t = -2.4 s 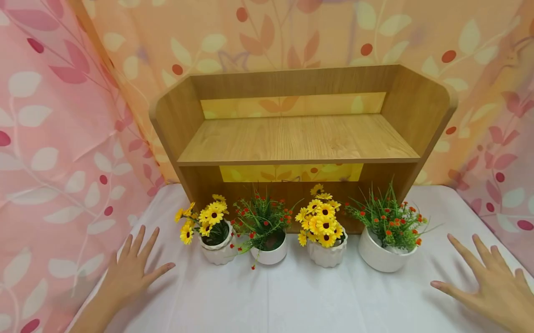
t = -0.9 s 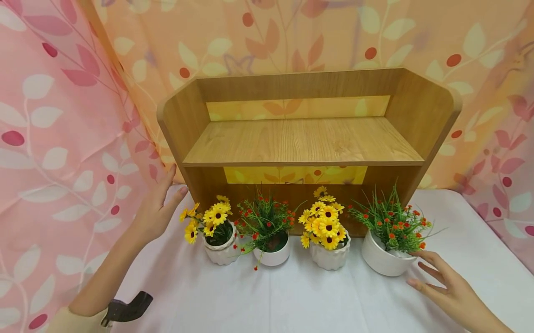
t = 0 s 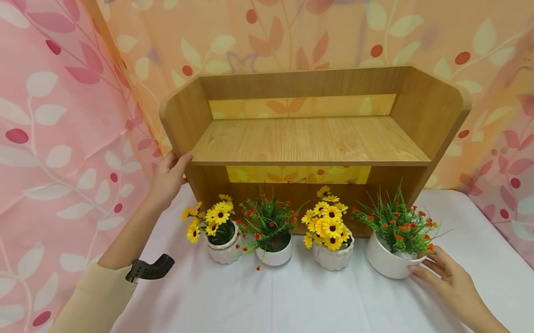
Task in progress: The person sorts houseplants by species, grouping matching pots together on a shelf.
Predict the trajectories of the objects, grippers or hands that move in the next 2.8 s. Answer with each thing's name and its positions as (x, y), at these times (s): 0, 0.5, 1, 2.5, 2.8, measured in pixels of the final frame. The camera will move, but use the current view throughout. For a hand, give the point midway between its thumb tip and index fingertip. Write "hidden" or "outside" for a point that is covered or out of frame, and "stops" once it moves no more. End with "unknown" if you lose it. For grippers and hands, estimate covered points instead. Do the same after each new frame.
red-flowered plant in tall ribbed white pot: (396, 243) (405, 245) (411, 235) (386, 141) (367, 126)
right hand: (413, 261) (424, 266) (437, 257) (425, 157) (398, 139)

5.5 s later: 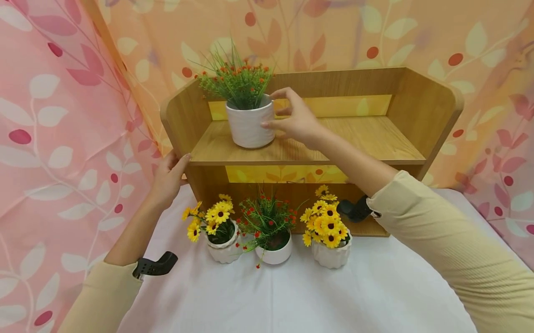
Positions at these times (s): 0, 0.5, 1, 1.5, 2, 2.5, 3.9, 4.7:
red-flowered plant in low round white pot: (271, 234) (271, 234) (271, 234) (271, 234) (271, 234) (271, 234) (266, 239) (274, 210)
right hand: (265, 110) (282, 129) (288, 168) (280, 213) (278, 246) (279, 258) (276, 258) (292, 230)

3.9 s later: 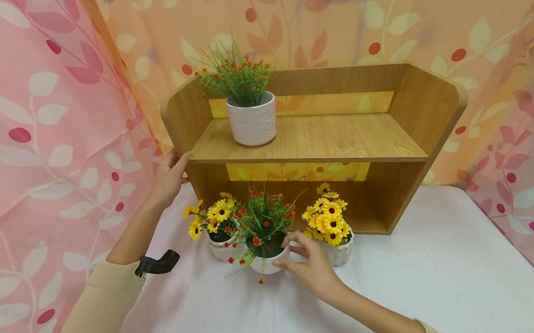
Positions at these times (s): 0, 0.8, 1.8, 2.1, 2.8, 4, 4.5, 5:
red-flowered plant in low round white pot: (268, 237) (276, 208) (306, 135) (321, 116) (338, 96) (346, 98) stops
right hand: (277, 256) (293, 229) (325, 157) (338, 134) (353, 109) (361, 108) (372, 122) (381, 157)

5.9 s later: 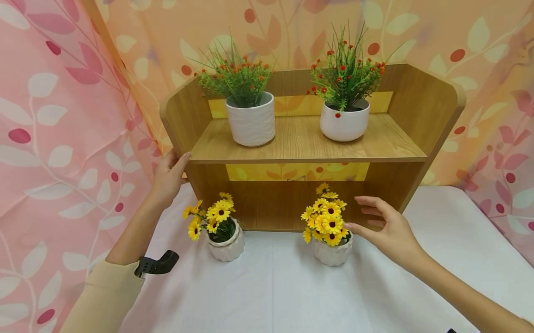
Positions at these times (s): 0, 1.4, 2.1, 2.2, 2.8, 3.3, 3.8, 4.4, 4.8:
dense yellow daisies in white pot: (329, 231) (329, 230) (322, 226) (319, 224) (299, 213) (283, 205) (270, 198) (257, 194) (256, 194)
right hand: (351, 213) (335, 239) (330, 233) (327, 232) (306, 222) (290, 215) (276, 206) (261, 200) (259, 200)

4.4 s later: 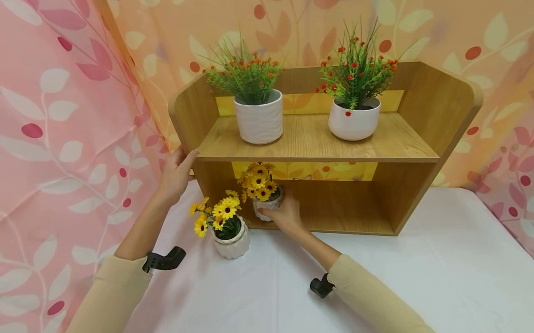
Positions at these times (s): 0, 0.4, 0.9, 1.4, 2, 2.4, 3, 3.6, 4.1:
sparse yellow daisies in white pot: (226, 226) (226, 226) (226, 226) (226, 226) (226, 226) (224, 226) (220, 226) (220, 229) (243, 231)
right hand: (267, 198) (265, 199) (268, 207) (259, 224) (235, 233) (226, 234) (223, 233) (225, 237) (247, 238)

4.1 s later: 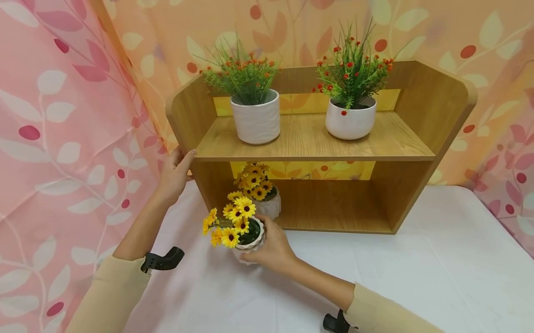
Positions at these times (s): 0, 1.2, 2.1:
sparse yellow daisies in white pot: (241, 230) (305, 221) (325, 200)
right hand: (245, 237) (310, 228) (330, 206)

